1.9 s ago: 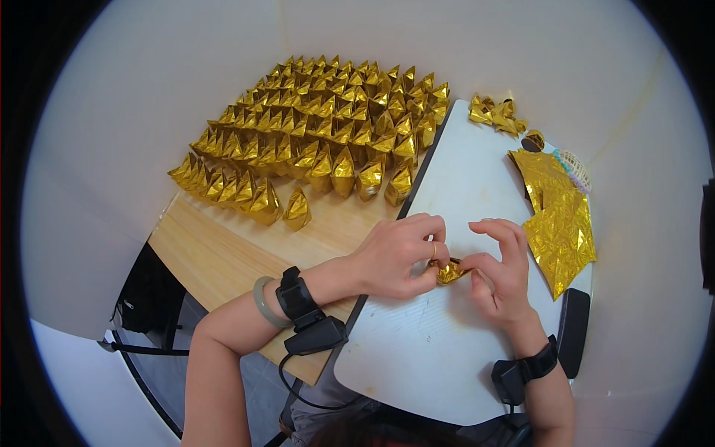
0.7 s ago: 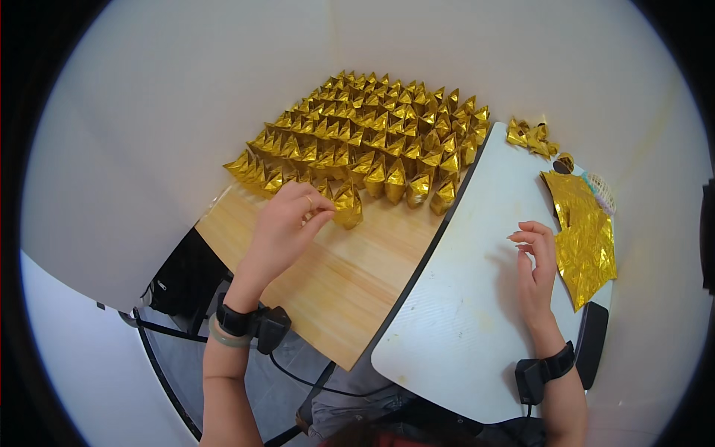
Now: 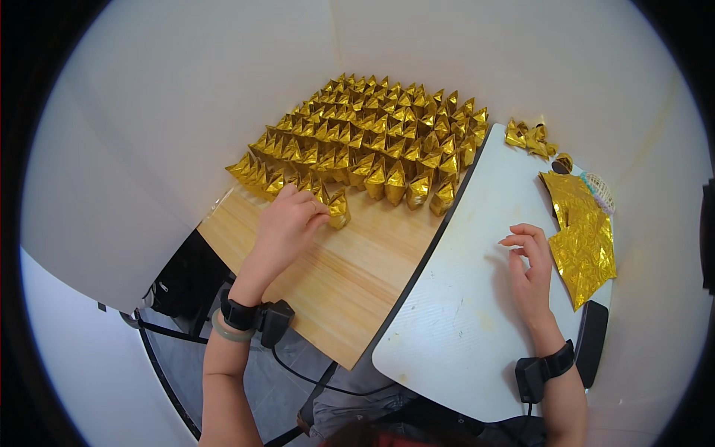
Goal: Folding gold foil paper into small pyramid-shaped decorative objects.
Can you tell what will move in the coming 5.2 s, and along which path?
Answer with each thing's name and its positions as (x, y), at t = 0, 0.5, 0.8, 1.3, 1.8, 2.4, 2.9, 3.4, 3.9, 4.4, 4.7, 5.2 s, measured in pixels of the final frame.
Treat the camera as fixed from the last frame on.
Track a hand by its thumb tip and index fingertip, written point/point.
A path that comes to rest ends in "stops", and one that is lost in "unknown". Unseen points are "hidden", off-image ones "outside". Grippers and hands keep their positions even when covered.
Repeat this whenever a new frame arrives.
gold foil paper sheet: (583, 259) (592, 256) (588, 252) (554, 204) (501, 265) (496, 264) (496, 263) (499, 257) (516, 248) (496, 259) stops
left hand: (326, 220)/(323, 215) (432, 253)/(430, 239) (497, 299)/(502, 289) (488, 299)/(513, 282) (483, 297)/(502, 262) (483, 301)/(497, 253) (480, 304)/(490, 255) (480, 289)/(494, 263) (478, 240)/(483, 235) (482, 294)/(502, 269) (483, 295)/(506, 280) (480, 279)/(486, 276)
right hand: (516, 257)/(507, 245) (537, 244)/(553, 218) (551, 248)/(573, 232) (557, 231)/(556, 217) (523, 248)/(538, 216) (508, 260)/(524, 227) (515, 256)/(527, 228) (518, 247)/(531, 225) (552, 240)/(564, 215) (509, 259)/(517, 227) (518, 254)/(532, 229) (528, 250)/(527, 234)

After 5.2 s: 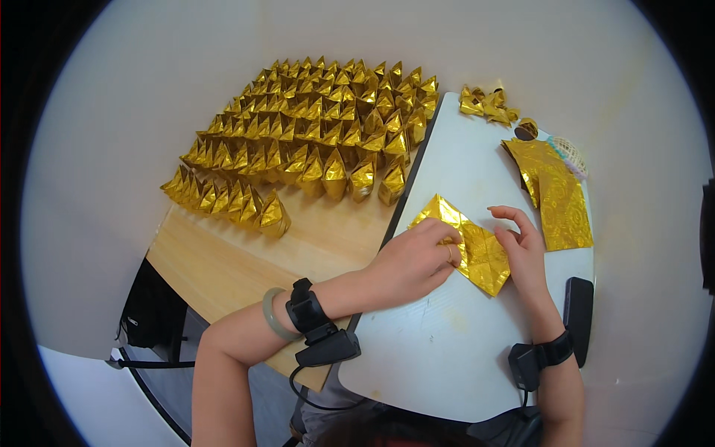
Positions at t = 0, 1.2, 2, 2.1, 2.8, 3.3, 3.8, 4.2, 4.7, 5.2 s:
gold foil paper sheet: (465, 245) (452, 231) (465, 225) (471, 231) (462, 247) (465, 254) (464, 251) (467, 237) stops
left hand: (447, 270)/(452, 266) (445, 265)/(443, 247) (446, 256)/(452, 238) (445, 255)/(450, 231) (438, 252)/(454, 246) (444, 260)/(453, 239) (442, 252)/(451, 233) (439, 260)/(454, 252) (448, 280)/(465, 248) (444, 269)/(455, 243)
right hand: (498, 230)/(494, 212) (493, 258)/(487, 250) (476, 261)/(475, 244) (474, 275)/(468, 258) (496, 261)/(491, 256) (481, 256)/(498, 234) (483, 245)/(495, 240) (500, 242)/(496, 235) (473, 258)/(477, 214) (474, 252)/(487, 212)

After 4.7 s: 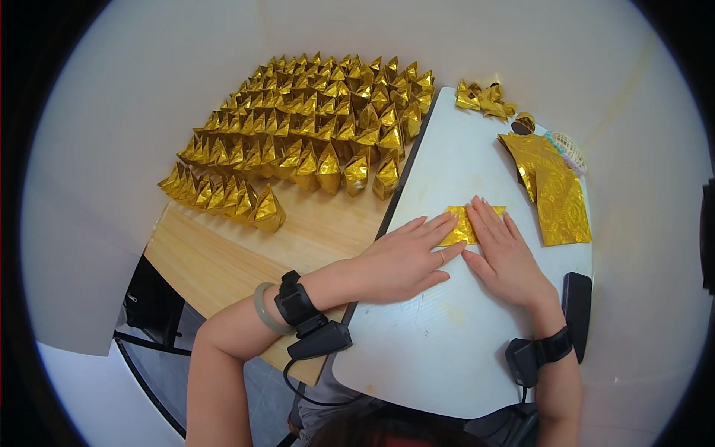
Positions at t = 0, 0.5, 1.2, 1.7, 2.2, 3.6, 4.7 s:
gold foil paper sheet: (466, 226) (463, 227) (458, 246) (463, 252) (458, 260) (460, 257) (453, 255)
left hand: (442, 275)/(461, 243) (439, 264)/(450, 238) (443, 269)/(443, 256) (444, 268)/(443, 258) (442, 264)/(447, 255) (439, 253)/(435, 240) (438, 275)/(439, 240)
right hand: (468, 253)/(473, 209) (469, 248)/(483, 207) (475, 262)/(472, 246) (481, 257)/(480, 247) (473, 250)/(473, 235) (479, 238)/(485, 245) (465, 260)/(473, 255)

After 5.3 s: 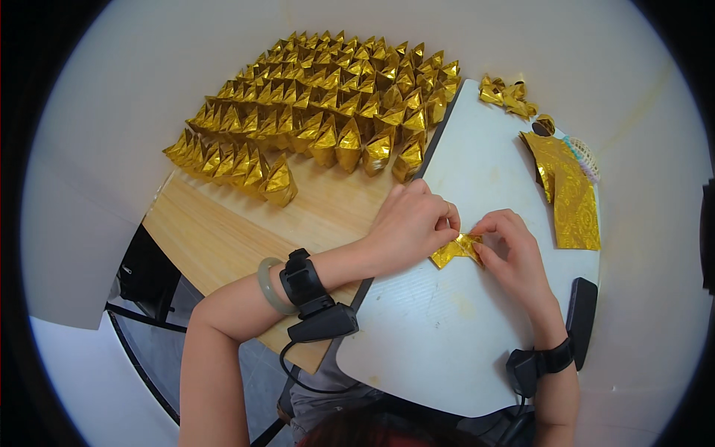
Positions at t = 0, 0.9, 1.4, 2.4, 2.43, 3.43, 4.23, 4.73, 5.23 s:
left hand: (452, 237)/(451, 231) (454, 256)/(455, 228) (455, 244)/(456, 230) (445, 230)/(454, 231) (443, 230)/(451, 231) (453, 244)/(457, 229) (450, 244)/(449, 234) (450, 240)/(452, 232) (454, 250)/(457, 236)
right hand: (478, 246)/(479, 234) (480, 250)/(481, 233) (476, 257)/(477, 243) (491, 248)/(487, 239) (491, 248)/(485, 239) (471, 253)/(475, 234) (478, 252)/(478, 238) (486, 254)/(486, 245) (468, 257)/(484, 242)

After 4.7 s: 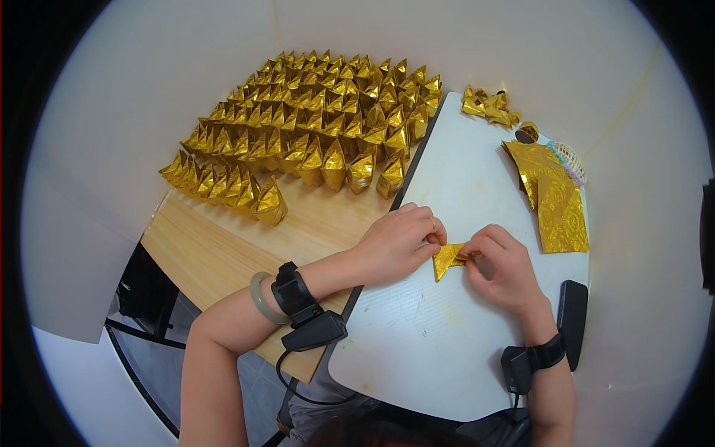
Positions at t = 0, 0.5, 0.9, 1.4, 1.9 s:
gold foil paper sheet: (449, 258) (448, 260) (451, 253) (466, 249) (468, 245)
left hand: (436, 252)/(438, 243) (441, 261)/(443, 247) (445, 253)/(450, 244) (453, 244)/(459, 234) (448, 231)/(453, 221)
right hand: (472, 263)/(471, 254) (455, 267)/(470, 251) (452, 260)/(470, 252) (498, 224)/(460, 228) (485, 232)/(466, 239)

